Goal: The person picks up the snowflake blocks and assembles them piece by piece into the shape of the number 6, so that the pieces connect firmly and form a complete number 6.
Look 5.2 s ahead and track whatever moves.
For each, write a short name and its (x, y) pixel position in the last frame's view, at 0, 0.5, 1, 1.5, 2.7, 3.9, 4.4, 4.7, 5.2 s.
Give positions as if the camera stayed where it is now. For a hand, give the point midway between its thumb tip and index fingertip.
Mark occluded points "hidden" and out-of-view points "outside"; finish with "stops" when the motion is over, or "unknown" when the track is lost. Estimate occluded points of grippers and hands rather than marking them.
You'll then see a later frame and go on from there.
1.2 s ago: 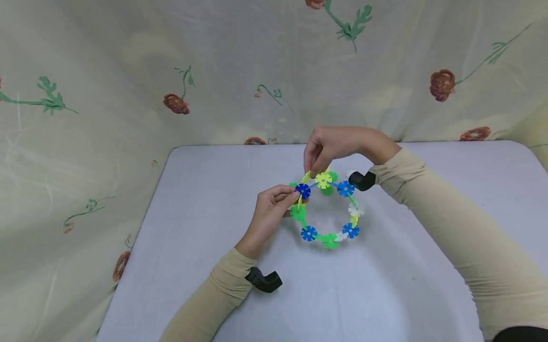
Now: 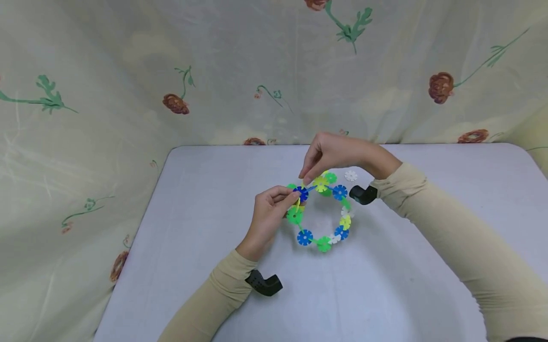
multicolored snowflake block ring assembly: (320, 215) (317, 219) (318, 216) (319, 216) (319, 224) (315, 233) stops
yellow snowflake block: (304, 184) (303, 187) (304, 184) (305, 184) (309, 191) (318, 199) stops
white snowflake block: (351, 175) (351, 175) (351, 175) (349, 176) (343, 179) (327, 189) (326, 191) stops
left hand: (303, 193) (303, 194) (303, 193) (303, 193) (306, 197) (312, 203) stops
right hand: (307, 181) (307, 186) (314, 166) (350, 170) (349, 177) (333, 186) (333, 190) stops

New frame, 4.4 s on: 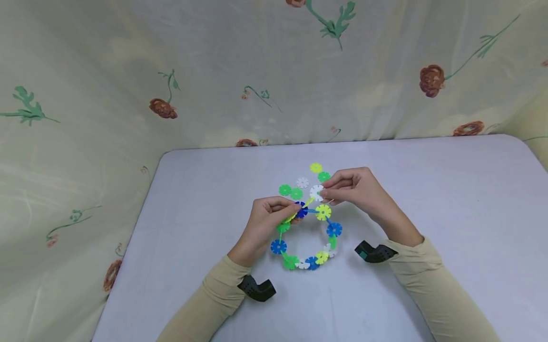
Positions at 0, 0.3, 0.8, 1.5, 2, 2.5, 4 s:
white snowflake block: (317, 192) (316, 195) (315, 194) (314, 192) (314, 192) (315, 193) (320, 203)
green snowflake block: (320, 191) (320, 191) (320, 191) (320, 191) (322, 188) (324, 189) (332, 197)

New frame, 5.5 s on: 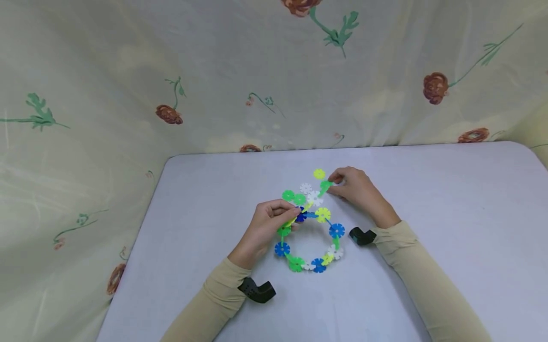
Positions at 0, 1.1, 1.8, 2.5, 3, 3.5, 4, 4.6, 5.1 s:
multicolored snowflake block ring assembly: (309, 237) (309, 237) (308, 239) (310, 233) (311, 254) (311, 256) stops
yellow snowflake block: (307, 207) (308, 206) (307, 209) (301, 205) (290, 229) (289, 232) stops
white snowflake block: (314, 199) (315, 198) (314, 201) (306, 196) (292, 218) (290, 220) stops
green snowflake block: (321, 193) (322, 191) (321, 192) (311, 187) (294, 208) stops
green snowflake block: (326, 184) (331, 180) (328, 183) (317, 176) (297, 198) (292, 199) stops
yellow snowflake block: (319, 174) (319, 174) (319, 174) (319, 174) (319, 174) (319, 174) (320, 174) (321, 173) (324, 184)
left hand: (304, 210) (303, 209) (305, 211) (298, 198) (295, 199) stops
right hand: (331, 185) (337, 178) (335, 181) (324, 215) (315, 226) (314, 224) (326, 176) (321, 175) (326, 185)

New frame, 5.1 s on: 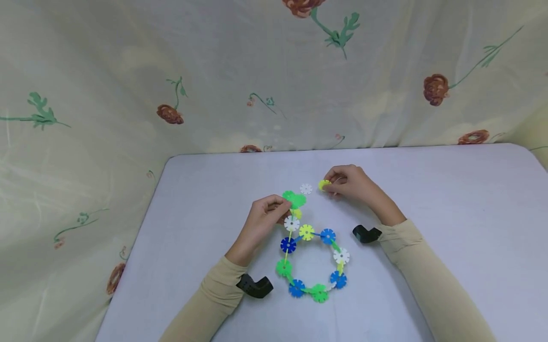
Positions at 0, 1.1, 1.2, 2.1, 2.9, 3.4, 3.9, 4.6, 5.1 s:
yellow snowflake block: (325, 184) (307, 196) (308, 197) (307, 204) stops
green snowflake block: (301, 199) (301, 199) (301, 199) (301, 199) (301, 199) (301, 199) (302, 199) (319, 195) (315, 194)
right hand: (326, 186) (315, 195) (315, 196) (312, 201) (315, 199) (305, 199) (307, 199) (323, 190) (321, 190)

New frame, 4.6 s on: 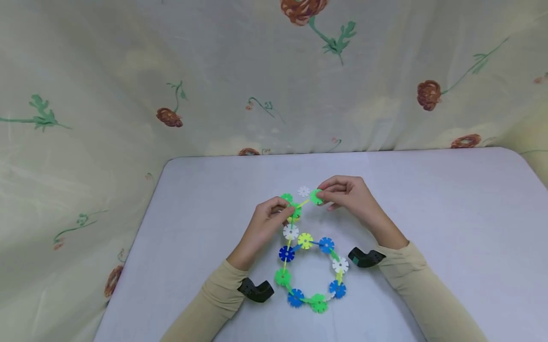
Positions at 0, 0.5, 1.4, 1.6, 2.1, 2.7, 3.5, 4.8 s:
right hand: (320, 192) (319, 192) (318, 193) (317, 195) (317, 198) (315, 196) (313, 207) (323, 203)

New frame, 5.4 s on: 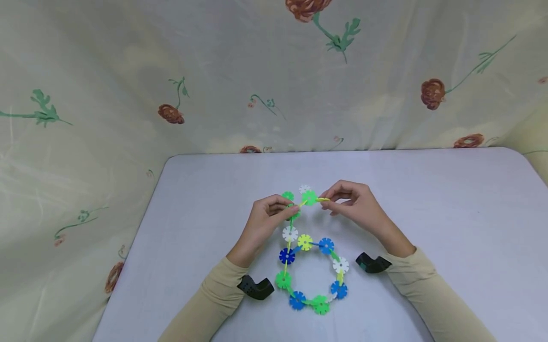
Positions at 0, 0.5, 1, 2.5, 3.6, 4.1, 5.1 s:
multicolored snowflake block ring assembly: (313, 268) (315, 274) (313, 277) stops
yellow snowflake block: (289, 245) (289, 254) (286, 257) (288, 262) stops
white snowflake block: (290, 234) (289, 243) (286, 246) stops
green snowflake block: (291, 224) (289, 232) (285, 235) stops
green snowflake block: (295, 215) (290, 221) (285, 224) stops
yellow snowflake block: (302, 205) (295, 211) (291, 215) stops
green snowflake block: (310, 198) (303, 203) (299, 207) stops
yellow snowflake block: (323, 199) (316, 203) (311, 207) stops
white snowflake block: (305, 189) (305, 189) (305, 189) (305, 189) hidden (311, 195) (325, 207)
right hand: (327, 200) (319, 203) (316, 207) (313, 209) (307, 188) (316, 193) (329, 202)

